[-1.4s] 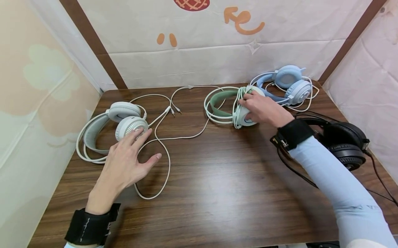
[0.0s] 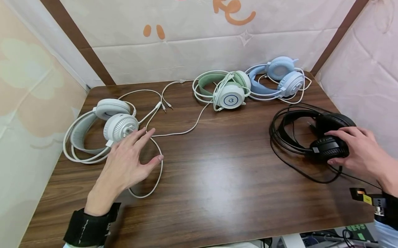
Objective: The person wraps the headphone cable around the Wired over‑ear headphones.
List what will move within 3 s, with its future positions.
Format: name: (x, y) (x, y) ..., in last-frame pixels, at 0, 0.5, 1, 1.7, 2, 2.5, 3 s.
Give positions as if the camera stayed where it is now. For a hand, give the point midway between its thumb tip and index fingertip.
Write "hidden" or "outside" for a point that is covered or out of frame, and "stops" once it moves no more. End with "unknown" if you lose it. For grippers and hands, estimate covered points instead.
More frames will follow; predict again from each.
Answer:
black headphones: (314, 134) (277, 141) (246, 142) (202, 119) (195, 121) (187, 114) (187, 117)
left hand: (151, 144) (148, 145) (148, 146) (162, 113) (152, 123) (127, 122) (131, 124)
right hand: (319, 148) (277, 159) (250, 160) (219, 142) (209, 140) (229, 127) (233, 127)

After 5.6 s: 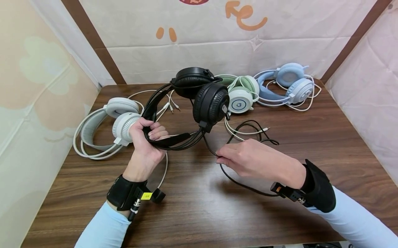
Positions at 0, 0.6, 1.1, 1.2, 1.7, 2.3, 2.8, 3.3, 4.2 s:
black headphones: (193, 105) (195, 120) (204, 132) (206, 133) (211, 138) (218, 149) (219, 153) (204, 127) (192, 108)
left hand: (143, 126) (142, 128) (149, 133) (152, 133) (162, 135) (164, 141) (164, 142) (151, 133) (143, 130)
right hand: (213, 161) (221, 150) (216, 139) (213, 140) (208, 139) (220, 116) (232, 106) (241, 114) (214, 160)

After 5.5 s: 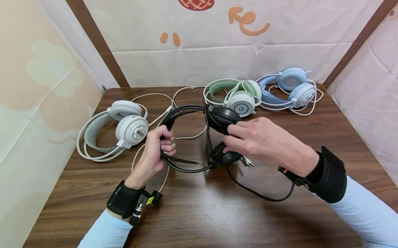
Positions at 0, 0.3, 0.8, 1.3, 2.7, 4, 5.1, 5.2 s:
black headphones: (208, 137) (210, 139) (215, 145) (217, 158) (199, 118) (201, 125) (213, 147) (214, 149)
left hand: (158, 137) (159, 137) (163, 142) (164, 148) (147, 134) (150, 133) (161, 141) (162, 142)
right hand: (220, 145) (221, 139) (217, 126) (227, 111) (217, 169) (219, 156) (229, 129) (232, 125)

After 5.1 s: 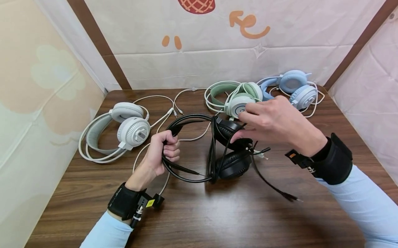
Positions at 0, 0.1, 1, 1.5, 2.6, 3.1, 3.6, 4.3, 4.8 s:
black headphones: (215, 148) (215, 150) (213, 150) (201, 125) (189, 119) (202, 132) (214, 149) (218, 158) (217, 150)
left hand: (162, 142) (164, 143) (155, 143) (148, 136) (142, 134) (153, 138) (163, 144) (164, 150) (163, 144)
right hand: (230, 131) (233, 126) (231, 110) (236, 124) (218, 163) (219, 140) (215, 130) (219, 125) (215, 131)

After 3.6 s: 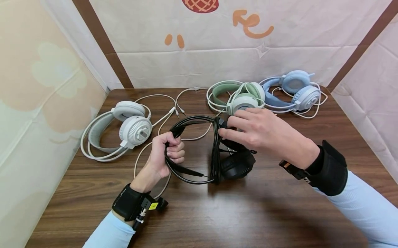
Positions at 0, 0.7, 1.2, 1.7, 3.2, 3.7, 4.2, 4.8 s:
black headphones: (216, 149) (220, 158) (219, 150) (231, 160) (270, 145) stops
light blue headphones: (292, 92) (292, 92) (292, 92) (292, 92) (292, 92) (292, 91) (293, 93) (306, 107)
left hand: (165, 144) (166, 149) (165, 143) (189, 145) (159, 153) (155, 154) (163, 157) (162, 160)
right hand: (218, 130) (221, 125) (217, 131) (235, 136) (283, 133) (304, 102) (297, 103) (299, 118)

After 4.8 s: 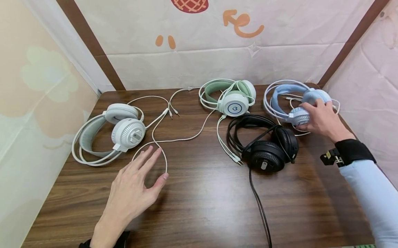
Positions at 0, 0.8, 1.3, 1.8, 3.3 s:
light blue headphones: (297, 105) (213, 123) (195, 125) (189, 125) hidden
left hand: (156, 162) (166, 130) (143, 142) (136, 141) unknown
right hand: (291, 116) (234, 137) (239, 122) (303, 130) unknown

